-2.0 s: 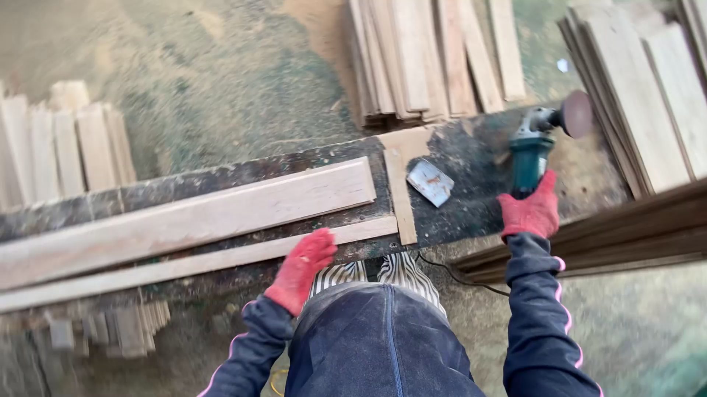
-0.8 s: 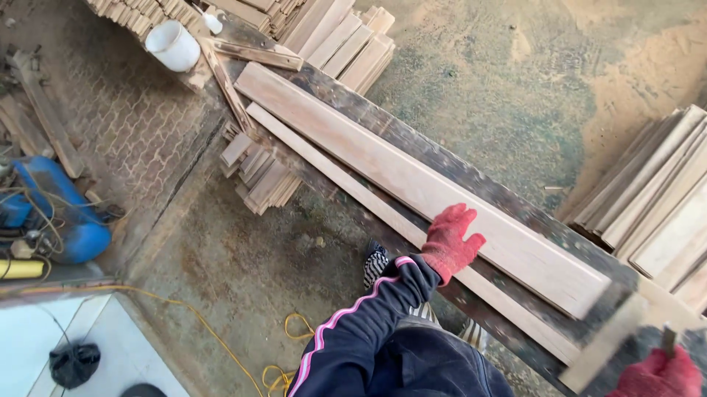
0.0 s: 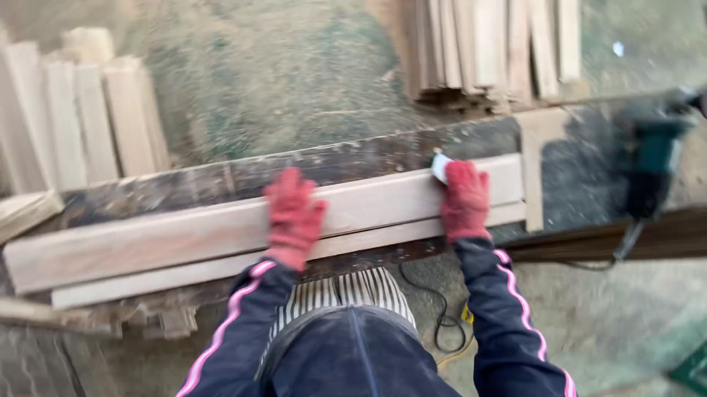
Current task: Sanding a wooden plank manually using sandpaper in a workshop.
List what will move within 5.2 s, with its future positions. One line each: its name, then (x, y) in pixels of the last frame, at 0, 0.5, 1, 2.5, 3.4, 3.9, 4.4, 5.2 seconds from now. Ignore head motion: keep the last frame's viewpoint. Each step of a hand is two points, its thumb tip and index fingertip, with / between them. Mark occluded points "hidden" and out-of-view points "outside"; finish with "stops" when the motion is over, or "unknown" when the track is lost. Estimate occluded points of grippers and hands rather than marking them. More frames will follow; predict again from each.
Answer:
wide wooden plank: (276, 221) (315, 200) (292, 200) (291, 195) hidden hidden (290, 209) (294, 202)
folded sandpaper: (442, 168) (439, 177) (513, 161) (510, 149) (528, 154) (539, 135) (550, 139) (472, 191)
left hand: (327, 199)/(312, 191) (255, 179)/(220, 161) (250, 177)/(221, 158) (246, 168)/(217, 153) unknown
right hand: (444, 184)/(447, 165) (407, 200)/(431, 178) (478, 168)/(512, 156) (474, 156)/(509, 144) (512, 155)/(539, 148) (536, 142)/(554, 134) (538, 152)/(567, 135) (440, 206)/(475, 185)

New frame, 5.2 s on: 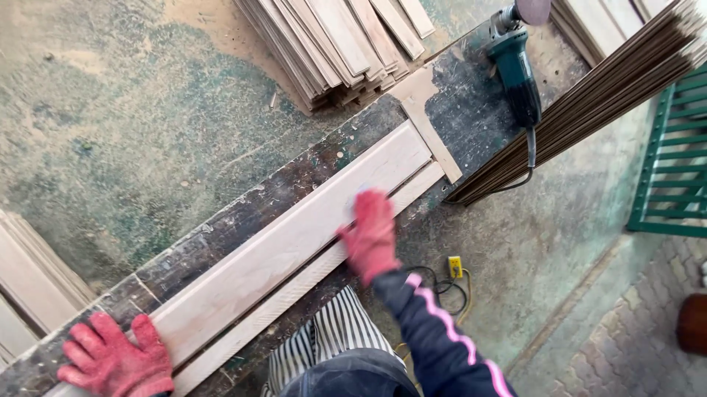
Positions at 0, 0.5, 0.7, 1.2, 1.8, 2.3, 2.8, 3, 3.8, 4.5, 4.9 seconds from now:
wide wooden plank: (204, 303) (202, 302) (202, 303) (208, 315) (217, 310) (217, 310) (217, 310) (214, 310) (218, 304) (212, 309) (209, 314)
folded sandpaper: (366, 195) (364, 205) (415, 146) (374, 196) (390, 174) (383, 165) (276, 226) (334, 190) (306, 201) (295, 217) (390, 132)
left hand: (141, 309)/(105, 321) (141, 310)/(100, 313) (144, 309)/(101, 310) (154, 318)/(110, 320) (161, 319)/(113, 320) (163, 317)/(116, 319) (164, 316)/(120, 315) (167, 313)/(125, 312) (164, 310)/(125, 313) (166, 312)/(126, 315) (164, 315)/(120, 314)
right hand: (342, 228)/(361, 193) (354, 225)/(381, 199) (395, 156)/(424, 135) (370, 224)/(370, 210) (371, 195)/(394, 167) (374, 184)/(385, 156) (275, 271)/(273, 227) (313, 226)/(327, 184) (297, 242)/(302, 204) (297, 244)/(288, 213) (368, 153)/(387, 129)

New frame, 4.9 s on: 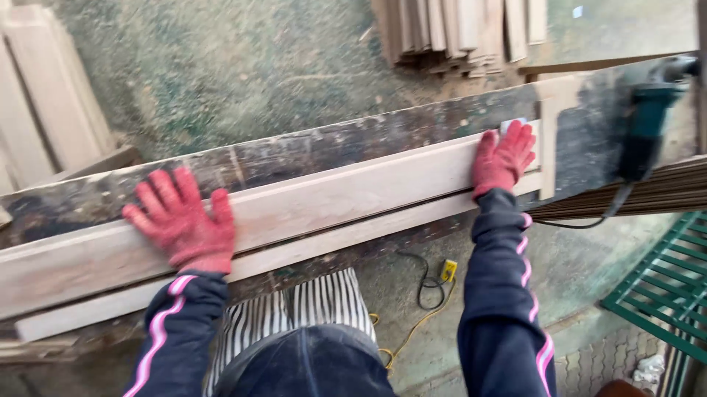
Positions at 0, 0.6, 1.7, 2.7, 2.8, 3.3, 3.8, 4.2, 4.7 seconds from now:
wide wooden plank: (265, 215) (259, 221) (241, 224) (230, 223) (230, 220) (218, 220) (212, 224) stops
folded sandpaper: (511, 128) (426, 187) (284, 199) (227, 237) (222, 241) (188, 254) (164, 274) (194, 265) (181, 272)
left hand: (223, 193)/(179, 168) (157, 263)/(99, 244) (153, 268)/(98, 250) (159, 261)/(96, 245) (159, 258)/(96, 243) (155, 257)/(93, 243) (159, 256)/(97, 242) stops
right hand: (478, 137)/(506, 124) (400, 199)/(433, 176) (282, 243)/(278, 196) (291, 254)/(293, 209) (228, 303)/(219, 244) (212, 313)/(191, 255) (204, 326)/(171, 274) (231, 321)/(198, 274) (219, 325)/(187, 274)

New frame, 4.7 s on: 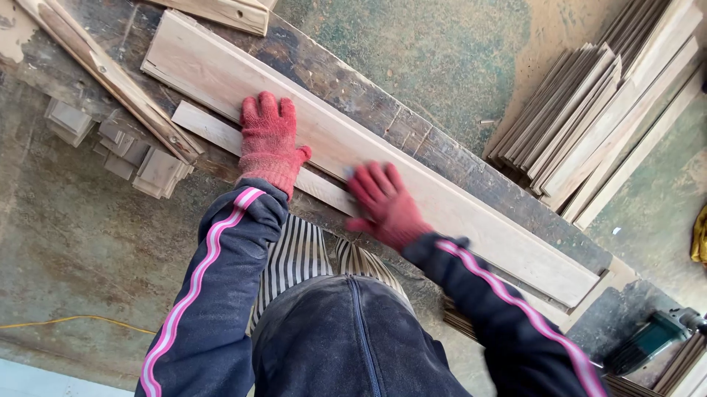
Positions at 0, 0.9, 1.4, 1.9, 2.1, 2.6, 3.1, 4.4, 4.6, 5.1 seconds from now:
wide wooden plank: (365, 158) (361, 159) (363, 157) (373, 161) (376, 161) (393, 169) (400, 170) (416, 188) (429, 189) (419, 189)
folded sandpaper: (350, 173) (363, 185) (377, 185) (384, 187) (351, 158) (424, 209) (481, 224) (465, 221) (463, 221) (472, 221)
left hand: (309, 149)/(285, 101) (308, 150)/(284, 100) (312, 149)/(287, 100) (313, 149)/(289, 100) (315, 149)/(288, 98) (319, 151)/(294, 102) (321, 148)/(297, 102) (362, 148)/(364, 116) (425, 159)/(419, 143) (417, 161)/(419, 149)
right hand: (342, 234)/(349, 178) (352, 245)/(357, 192) (354, 238)/(370, 188) (361, 239)/(380, 191) (316, 211)/(335, 158) (350, 214)/(396, 183) (426, 214)/(469, 210) (506, 264)/(515, 258) (418, 241)/(450, 216) (423, 251)/(435, 215)

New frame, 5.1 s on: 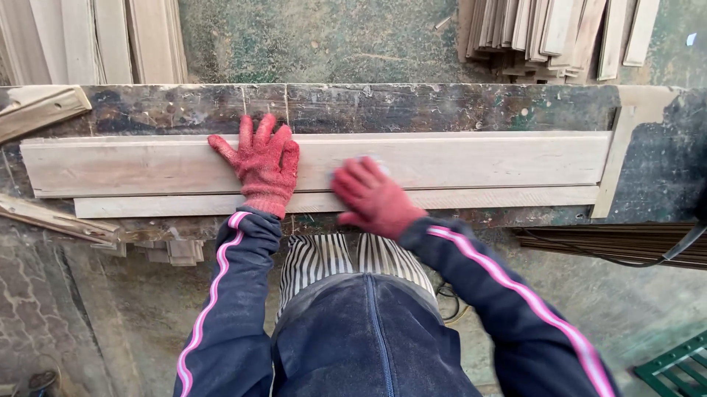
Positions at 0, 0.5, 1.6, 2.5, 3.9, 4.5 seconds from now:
folded sandpaper: (373, 167) (379, 164) hidden (570, 168) (531, 179) (618, 164)
left hand: (292, 140)/(289, 126) (294, 150)/(288, 128) (286, 157)/(283, 123) (285, 160)/(279, 127) (316, 184)/(279, 127) (315, 181)/(278, 124)
right hand: (334, 224)/(331, 182) (342, 225)/(336, 184) (526, 172)/(557, 151) (544, 187)/(567, 165) (468, 202)/(512, 173) (587, 167)/(624, 160)

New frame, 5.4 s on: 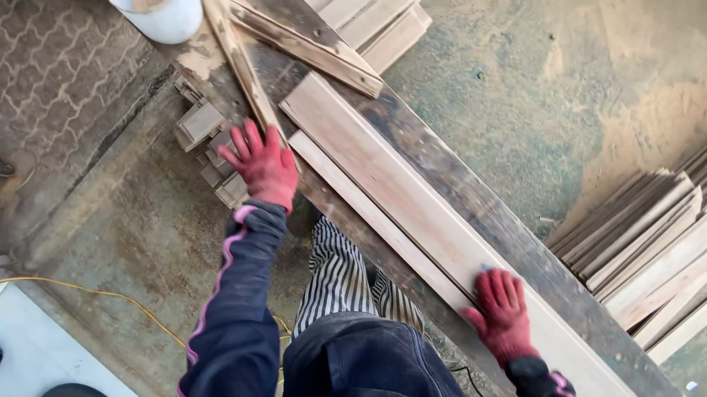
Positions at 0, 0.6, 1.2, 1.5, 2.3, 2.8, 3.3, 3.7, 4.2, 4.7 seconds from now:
wide wooden plank: (458, 254) (458, 254) (458, 254) (458, 254) (458, 254) (458, 254) (458, 265) (464, 269) (457, 284) (525, 324)
folded sandpaper: (487, 271) (312, 103) (294, 125) (325, 148) hidden hidden (292, 95) (392, 135) (291, 78) (335, 67)
left hand: (287, 151)/(269, 125) (286, 129)/(282, 114) (280, 129)/(276, 115) (281, 123)/(278, 114) (285, 128)/(275, 121) (284, 124)/(275, 122) (299, 142)/(295, 127) (305, 122)/(304, 128) (309, 58)/(335, 70) (383, 100)/(429, 102)
right hand: (457, 308)/(475, 270) (291, 149)/(306, 110) (271, 178)/(282, 134) (310, 195)/(320, 154) (271, 169)/(283, 131) (265, 158)/(284, 122) (283, 117)/(292, 90) (383, 136)/(388, 142) (293, 93)/(282, 81) (341, 90)/(317, 74)

